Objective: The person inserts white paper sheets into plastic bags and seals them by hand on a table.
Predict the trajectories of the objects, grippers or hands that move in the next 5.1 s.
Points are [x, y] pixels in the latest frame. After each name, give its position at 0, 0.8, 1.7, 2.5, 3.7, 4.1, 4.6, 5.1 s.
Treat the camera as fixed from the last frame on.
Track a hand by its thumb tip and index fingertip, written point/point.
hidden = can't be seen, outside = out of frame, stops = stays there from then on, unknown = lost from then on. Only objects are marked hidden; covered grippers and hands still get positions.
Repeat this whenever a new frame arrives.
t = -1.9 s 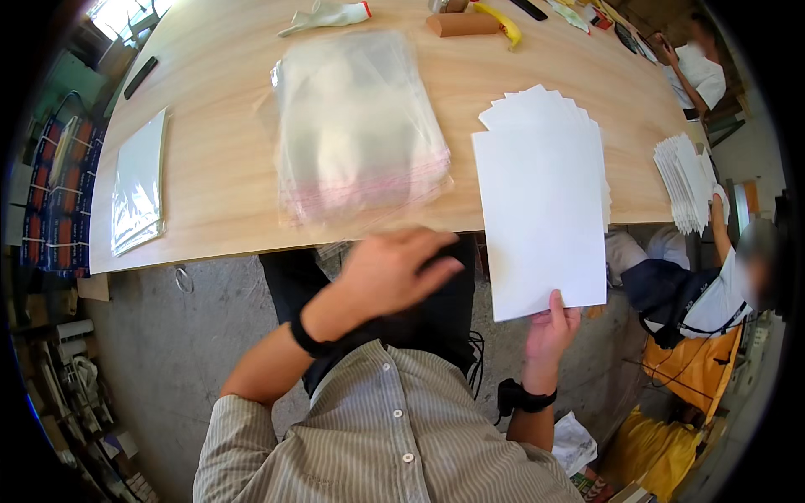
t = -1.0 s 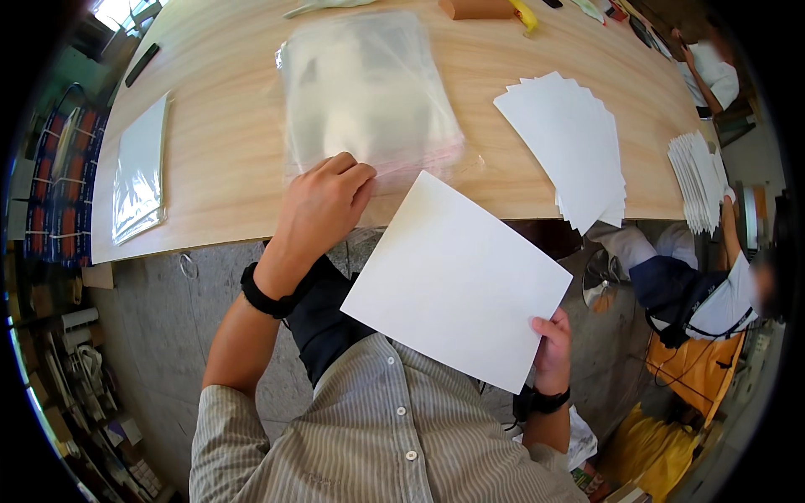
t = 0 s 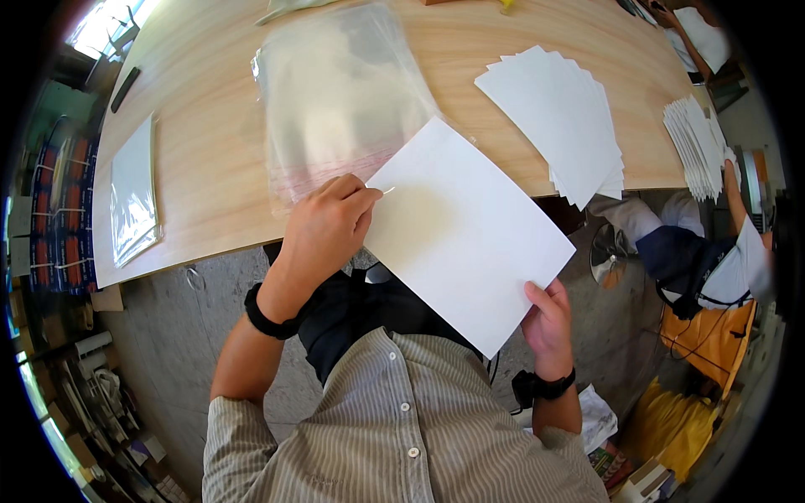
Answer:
white paper sheet: [463, 233] [432, 168] [397, 83] [367, 105] [375, 108] stops
clear plastic bag: [352, 116] [379, 133] [381, 82] [368, 104] [374, 113] [371, 112] [377, 109] [377, 109]
thin adhesive backing strip: hidden hidden hidden hidden hidden [411, 320] [542, 229] hidden
left hand: [366, 205]/[376, 195] [427, 264]/[439, 252] [378, 214]/[398, 196] [417, 181]/[419, 175] [440, 187]/[463, 171] [426, 182]/[461, 166] [374, 202]/[404, 185] [318, 231]/[321, 198]
right hand: [530, 285]/[523, 264] [489, 230]/[476, 215] [444, 157]/[432, 132] [463, 181]/[463, 161] [476, 198]/[478, 195] [482, 365]/[483, 365] [555, 230]/[557, 224] [564, 228]/[571, 212]

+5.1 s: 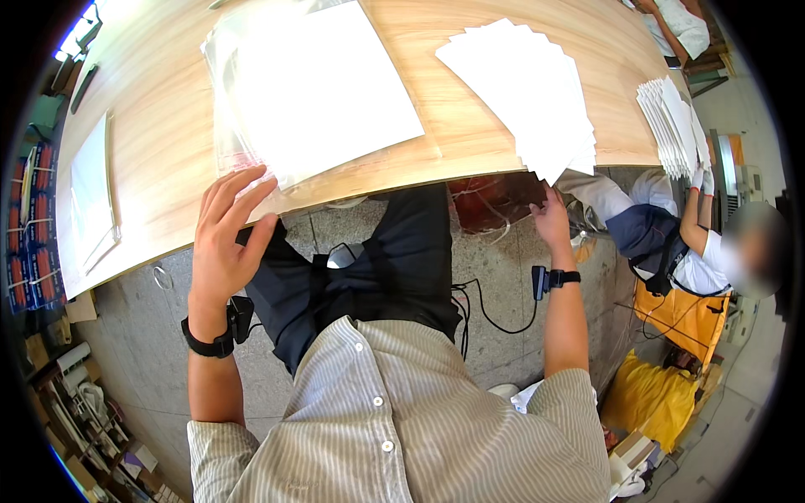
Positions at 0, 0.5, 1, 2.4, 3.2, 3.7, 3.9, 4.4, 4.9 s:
white paper sheet: [333, 86] [333, 86] [321, 101] [318, 102] [310, 100] [310, 100] [310, 100] [315, 105] [268, 123]
clear plastic bag: [333, 88] [333, 88] [320, 104] [317, 102] [310, 100] [310, 100] [310, 100] [315, 105] [268, 123]
left hand: [270, 218]/[271, 183] [284, 216]/[285, 196] [263, 213]/[262, 208] [267, 194]/[261, 195] [319, 224]/[293, 171] [317, 228]/[290, 173] [293, 234]/[256, 189] [291, 234]/[260, 201] [240, 227]/[248, 191]
right hand: [533, 205]/[540, 189] [425, 192]/[420, 146] [413, 180]/[407, 158] [403, 140]/[415, 143] [368, 189]/[375, 143] [395, 169]/[406, 133] [407, 159]/[425, 127] [406, 141]/[419, 140] [382, 168]/[395, 153]

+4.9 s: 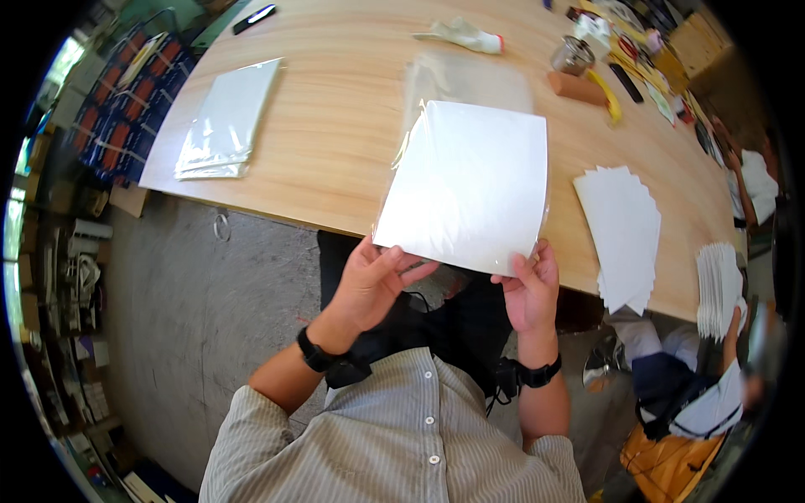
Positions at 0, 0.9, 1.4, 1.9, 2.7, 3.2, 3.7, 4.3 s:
white paper sheet: [470, 184] [246, 107] stops
clear plastic bag: [470, 184] [246, 107] stops
clear plastic bag: hidden [474, 142] [474, 142] [474, 142] [480, 143] [474, 182] [474, 158] [490, 157]
left hand: [399, 243]/[407, 216] [193, 152]/[197, 151] [432, 244]/[445, 216] [416, 248]/[429, 235] [457, 223]/[461, 210] [416, 185]/[442, 164] [425, 143]/[408, 97] [433, 232]/[447, 212]
right hand: [518, 256]/[529, 249] [564, 250]/[557, 248] [491, 237]/[508, 209] [488, 240]/[507, 218] [491, 235]/[496, 222] [579, 255]/[573, 250] [520, 248]/[513, 250] [600, 299]/[586, 304]

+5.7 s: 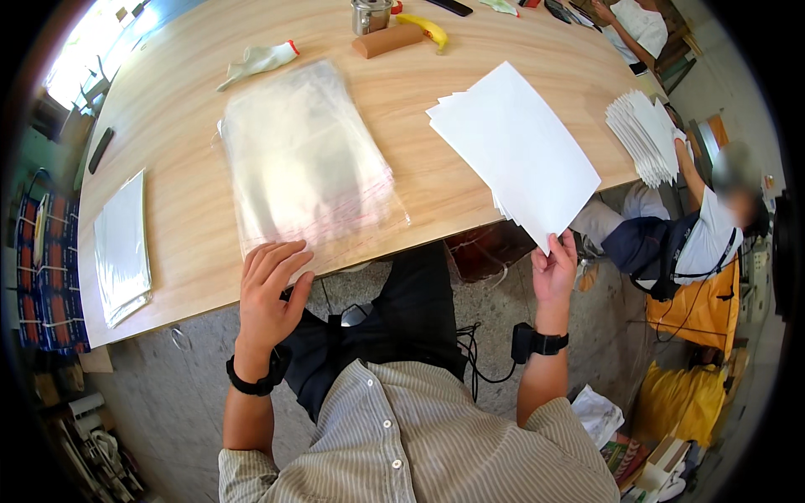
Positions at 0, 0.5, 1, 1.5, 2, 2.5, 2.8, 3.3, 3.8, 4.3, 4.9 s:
clear plastic bag: [308, 166] [308, 166] [308, 166] [308, 166] [308, 166] [300, 171] [302, 178] [300, 187] [306, 190] [328, 175] [323, 154]
white paper sheet: [518, 148] [352, 188] [330, 201] [340, 209] [498, 209] [440, 300] [444, 286] [444, 270] [405, 236] [367, 175] [330, 149]
left hand: [304, 273]/[305, 255] [260, 231]/[257, 201] [268, 238]/[253, 211] [251, 249]/[238, 216] [314, 259]/[310, 239] [314, 253]/[314, 247] [338, 257]/[339, 254] [355, 267]/[358, 261] [394, 277]/[398, 268] [397, 271]/[398, 259] [345, 253]/[353, 237]
right hand: [554, 234]/[555, 224] [442, 253]/[442, 238] [423, 217]/[420, 201] [440, 241]/[430, 215] [551, 273]/[545, 248] [527, 322]/[513, 304] [528, 324]/[516, 305] [514, 322]/[506, 301] [474, 290]/[469, 264] [415, 243]/[416, 219] [363, 227]/[362, 205]

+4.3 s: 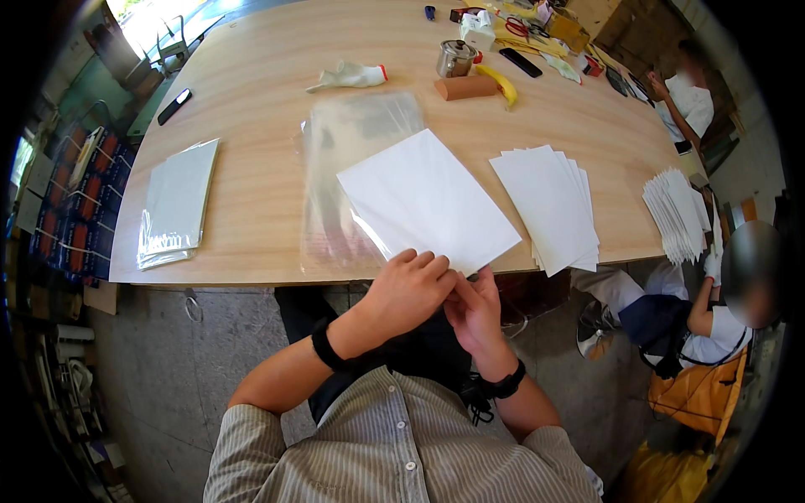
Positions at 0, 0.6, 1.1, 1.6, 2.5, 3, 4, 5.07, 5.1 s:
clear plastic bag: [400, 195] [399, 176] [395, 194] [396, 200] stops
white paper sheet: [428, 205] [402, 174] [394, 192] stops
left hand: [438, 292]/[441, 282] [398, 266]/[409, 253] [393, 267]/[394, 266] [429, 272]/[457, 254] [429, 274]/[457, 257] [428, 273]/[456, 256] [445, 283]/[460, 259] [442, 288]/[457, 260] [442, 289]/[457, 259]
right hand: [458, 272]/[462, 253] [416, 248]/[419, 229] [474, 269]/[478, 254] [466, 267]/[470, 266] [465, 274]/[467, 267] [467, 272]/[467, 270] [467, 274]/[467, 270] [467, 287]/[464, 285] [465, 291]/[463, 290]

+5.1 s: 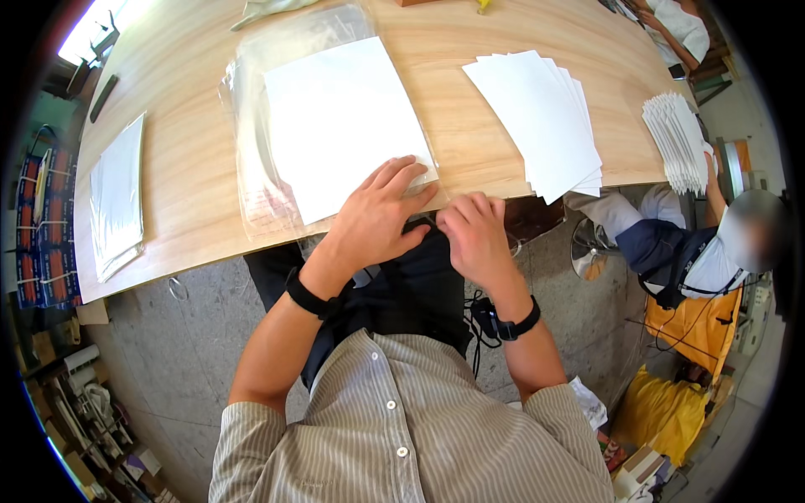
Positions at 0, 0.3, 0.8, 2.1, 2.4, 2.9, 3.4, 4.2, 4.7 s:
clear plastic bag: [347, 128] [341, 128] [344, 124] [340, 128] [336, 136] [336, 131] [331, 129] [341, 125] [341, 125]
white paper sheet: [347, 126] [347, 126] [347, 126] [347, 126] [337, 133] [337, 131] [330, 129] [341, 125] [341, 125]
thin adhesive backing strip: hidden [431, 266] [437, 328] hidden hidden hidden hidden hidden hidden
left hand: [420, 228]/[434, 190] [435, 251]/[435, 184] [429, 230]/[424, 179] [320, 251]/[324, 229] [304, 240]/[304, 233] [289, 222]/[286, 219] [284, 217]/[274, 210] [345, 250]/[320, 190] [317, 256]/[269, 209]
right hand: [449, 226]/[446, 226] [452, 276]/[452, 275] [471, 329]/[470, 327] [433, 228]/[421, 184] [424, 212]/[423, 196] [419, 182]/[425, 179] [408, 169]/[420, 168] [361, 228]/[373, 170] [403, 200]/[427, 159]

